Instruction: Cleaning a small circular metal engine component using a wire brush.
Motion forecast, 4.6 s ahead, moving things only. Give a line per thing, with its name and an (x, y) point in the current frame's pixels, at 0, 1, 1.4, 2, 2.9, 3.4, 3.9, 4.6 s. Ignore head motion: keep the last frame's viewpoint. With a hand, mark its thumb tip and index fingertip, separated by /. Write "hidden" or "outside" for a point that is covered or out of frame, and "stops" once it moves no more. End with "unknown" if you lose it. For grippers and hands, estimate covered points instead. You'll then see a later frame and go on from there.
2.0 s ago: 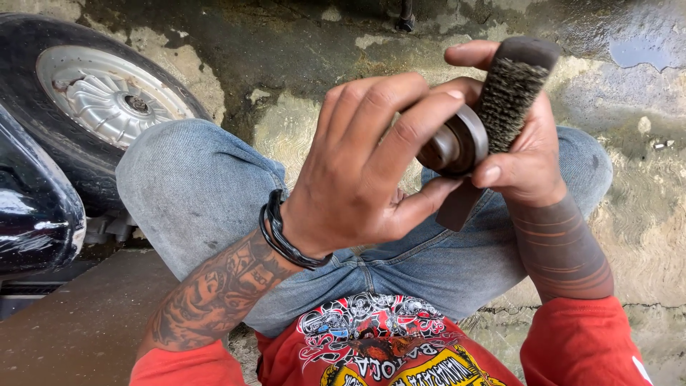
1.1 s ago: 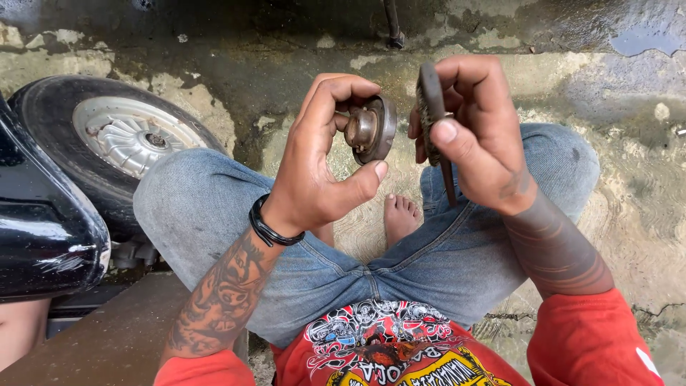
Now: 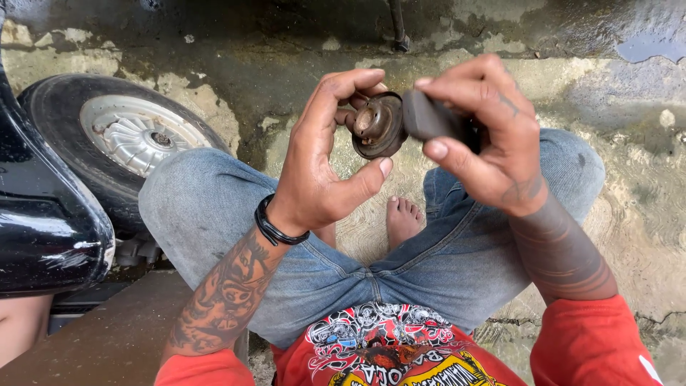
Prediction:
round metal engine part: (378, 125) (378, 117) (367, 111) (348, 95) (329, 75) (324, 71) stops
dark-handled wire brush: (443, 122) (442, 91) (480, 90) (477, 87) (420, 110) (408, 98) (416, 92) (418, 88)
left hand: (378, 167)/(377, 79) (381, 159)/(370, 67) (372, 155)/(357, 65) (355, 134)/(334, 47) (317, 107)/(322, 50) (312, 96)/(322, 39) (325, 100)/(320, 32) (334, 99)/(313, 29)
right hand: (424, 144)/(422, 85) (430, 109)/(430, 58) (472, 70)/(473, 33) (450, 97)/(455, 49) (432, 159)/(415, 75) (421, 146)/(412, 71) (421, 128)/(413, 64) (418, 124)/(416, 61)

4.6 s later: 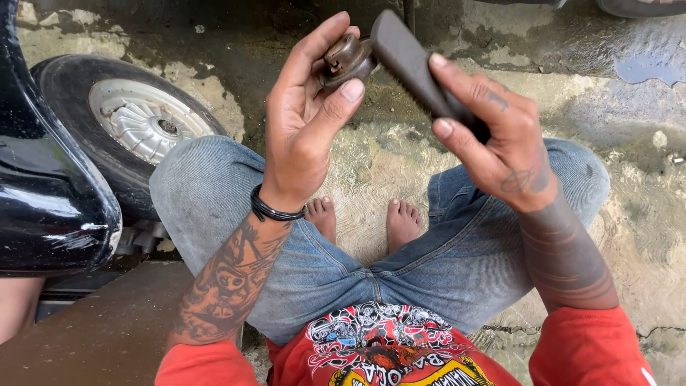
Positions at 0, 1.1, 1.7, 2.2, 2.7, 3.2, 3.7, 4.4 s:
round metal engine part: (348, 61) (362, 72) (367, 72) (362, 79) (362, 86) (396, 86) (423, 50) (440, 36)
dark-handled wire brush: (437, 88) (438, 75) (443, 72) (435, 77) (444, 93) (481, 80) (518, 36) (507, 37)
left hand: (355, 94)/(340, 23) (366, 100)/(347, 46) (373, 98)/(358, 50) (377, 100)/(360, 51) (382, 105)/(366, 53) (414, 115)/(401, 51) (443, 76)/(425, 20) (464, 62)/(449, 5)
right hand: (435, 124)/(438, 61) (433, 103)/(433, 43) (440, 104)/(438, 39) (437, 109)/(424, 48) (442, 123)/(426, 65) (479, 114)/(463, 55) (514, 60)/outside (495, 65)/outside

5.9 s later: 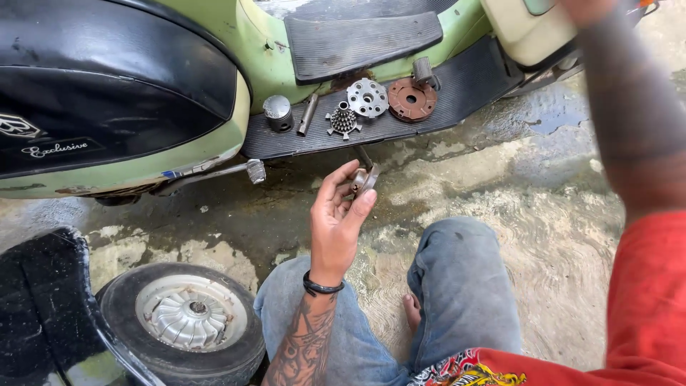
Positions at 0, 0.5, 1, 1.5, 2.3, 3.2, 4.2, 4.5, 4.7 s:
round metal engine part: (364, 180) (369, 222) (385, 251) (400, 242) (431, 223) (418, 230) (416, 256) (405, 250) (410, 249)
dark-handled wire brush: hidden (423, 196) (462, 237) (504, 267) (495, 254) (462, 244) (464, 268) (451, 263) (456, 260)
left hand: (378, 196)/(359, 164) (382, 247)/(363, 196) (389, 283)/(386, 230) (457, 279)/(457, 237) (433, 246)/(430, 211) (408, 246)/(414, 205) (409, 274)/(410, 229) (403, 264)/(402, 224) (405, 267)/(402, 224)
right hand: (494, 21)/(486, 35) (421, 226)/(398, 181) (457, 268)/(431, 232) (503, 289)/(479, 251) (497, 268)/(481, 229) (468, 255)/(449, 217) (473, 284)/(454, 248) (459, 279)/(444, 241) (459, 277)/(446, 241)

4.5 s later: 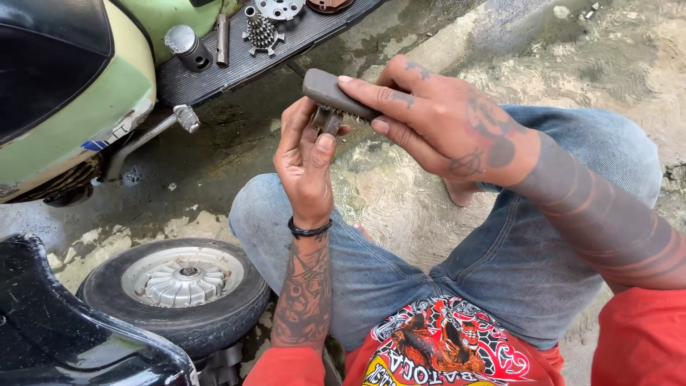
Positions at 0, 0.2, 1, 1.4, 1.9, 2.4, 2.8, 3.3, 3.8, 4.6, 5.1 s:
dark-handled wire brush: (368, 104) (372, 98) (374, 102) (371, 114) (378, 100) (378, 105) (376, 117) (380, 112) (379, 111) (382, 111) (386, 102)
left hand: (329, 136)/(314, 95) (332, 137)/(316, 95) (329, 135)/(317, 97) (331, 138)/(325, 105) (325, 135)/(328, 103) (328, 134)/(332, 104) (330, 136)/(331, 106) (334, 137)/(332, 107) (336, 137)/(329, 105) (340, 138)/(328, 104) (339, 137)/(324, 101)
right hand: (385, 122)/(348, 78) (385, 120)/(350, 77) (381, 123)/(352, 78) (379, 135)/(351, 91) (385, 128)/(356, 83) (383, 133)/(357, 86) (384, 139)/(357, 94) (387, 138)/(360, 93) (386, 138)/(358, 93) (389, 136)/(361, 90) (392, 128)/(366, 81)

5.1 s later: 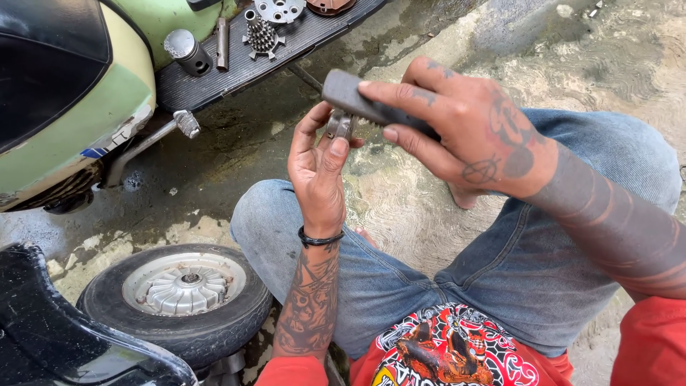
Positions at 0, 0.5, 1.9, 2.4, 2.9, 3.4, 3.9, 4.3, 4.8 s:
round metal engine part: (340, 125) (340, 126) (340, 124) (335, 125) (333, 127) (331, 124) (332, 121) (323, 123) (329, 126)
dark-handled wire brush: (388, 109) (389, 109) (393, 108) (389, 113) (389, 120) (391, 117) (393, 113) (391, 127) (390, 120)
left hand: (340, 143)/(325, 107) (338, 141)/(325, 106) (337, 141)/(325, 105) (334, 139)/(322, 104) (329, 139)/(317, 104) (329, 139)/(309, 103) stops
right hand: (395, 135)/(367, 89) (393, 133)/(366, 88) (398, 132)/(371, 89) (396, 136)/(369, 92) (398, 140)/(368, 94) (397, 141)/(368, 97) (398, 136)/(372, 94) (400, 145)/(371, 102) (398, 143)/(369, 100)

